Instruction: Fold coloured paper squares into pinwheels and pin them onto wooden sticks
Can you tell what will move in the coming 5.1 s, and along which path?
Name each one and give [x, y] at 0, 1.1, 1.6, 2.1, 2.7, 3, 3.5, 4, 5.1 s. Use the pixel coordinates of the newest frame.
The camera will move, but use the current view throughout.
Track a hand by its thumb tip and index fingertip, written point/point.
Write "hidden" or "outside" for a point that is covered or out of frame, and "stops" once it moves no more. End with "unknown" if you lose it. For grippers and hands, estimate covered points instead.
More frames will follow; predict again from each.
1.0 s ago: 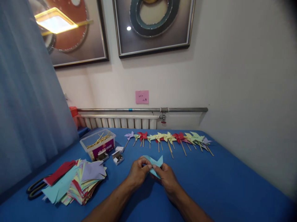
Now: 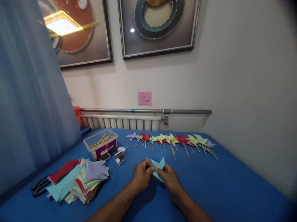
left hand: [154, 167]/[153, 170] [152, 167]/[152, 170] [152, 170]/[151, 170] [153, 169]/[150, 168] [158, 170]/[151, 168] [157, 170]/[152, 169] [152, 166]/[151, 164] [113, 131]/[112, 135] [149, 164]/[148, 165]

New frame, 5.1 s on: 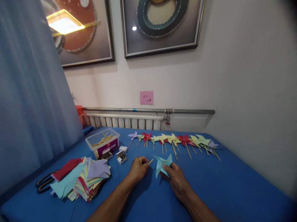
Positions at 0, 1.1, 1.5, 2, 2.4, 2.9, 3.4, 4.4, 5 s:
left hand: [150, 165]/[149, 165] [156, 172]/[156, 175] [156, 172]/[156, 174] [154, 173]/[155, 174] [155, 173]/[156, 175] [155, 173]/[155, 174] [156, 173]/[155, 174] [154, 173]/[155, 174] [154, 172]/[154, 174]

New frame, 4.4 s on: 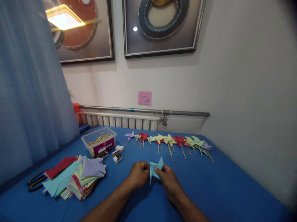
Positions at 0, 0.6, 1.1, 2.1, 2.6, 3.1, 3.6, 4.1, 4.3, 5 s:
light blue paper pinwheel: [155, 168] [155, 169] [155, 169] [155, 168] [155, 167] [155, 167] [155, 167] [155, 167] [157, 166] [163, 156]
right hand: [153, 166]/[152, 165] [153, 166]/[152, 164] [152, 166]/[152, 164] [153, 166]/[151, 164] [153, 166]/[152, 163] [153, 166]/[152, 164] [152, 165]/[152, 163] [152, 165]/[152, 163] [155, 163]/[155, 161] [166, 157]/[167, 158]

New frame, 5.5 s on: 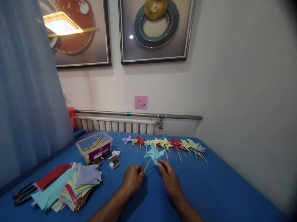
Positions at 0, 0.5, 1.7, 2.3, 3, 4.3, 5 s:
light blue paper pinwheel: [154, 154] [153, 153] [154, 153] [147, 152] [149, 142] [147, 141] [147, 141]
wooden stick: [147, 165] [146, 167] [148, 167] [142, 165] [148, 149] [147, 152] [147, 152]
small metal pin: [155, 154] [153, 153] [154, 153] [147, 152] hidden hidden hidden
left hand: [142, 172]/[144, 175] [142, 171]/[143, 174] [145, 173]/[145, 176] [139, 171]/[140, 174] [145, 150]/[145, 152] [102, 184]/[104, 184] [79, 175]/[83, 172]
right hand: [158, 162]/[155, 160] [167, 159]/[165, 157] [156, 165]/[154, 162] [165, 160]/[164, 161] [179, 159]/[177, 160] [162, 164]/[161, 167] [156, 167]/[155, 171]

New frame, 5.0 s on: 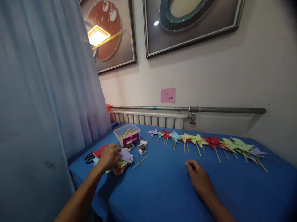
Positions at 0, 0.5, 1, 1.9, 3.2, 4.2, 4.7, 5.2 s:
purple paper square: [125, 155] [126, 156] [127, 155] [120, 149] [179, 161] [180, 165] [181, 165] [183, 164]
left hand: [118, 155]/[120, 153] [121, 158]/[122, 160] [123, 160]/[124, 160] [116, 149]/[120, 149] [177, 158]/[171, 160] [174, 160]/[171, 160] [173, 164]/[177, 164] [176, 161]/[175, 162]
right hand: [185, 161]/[184, 165] [186, 162]/[185, 165] [185, 162]/[185, 165] [186, 162]/[184, 164] [181, 158]/[178, 158] [178, 160]/[176, 162] [180, 159]/[178, 163] [179, 161]/[180, 163]

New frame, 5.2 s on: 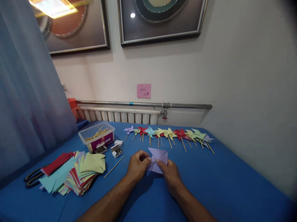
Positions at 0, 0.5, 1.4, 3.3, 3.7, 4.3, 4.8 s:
purple paper square: [158, 160] [154, 163] [153, 165] [149, 161] [147, 160] [151, 164] [149, 162]
left hand: [151, 159]/[150, 160] [153, 160]/[148, 162] [151, 162]/[147, 163] [148, 158]/[145, 158] [147, 157]/[146, 157] [152, 160]/[146, 162] [149, 158]/[143, 160]

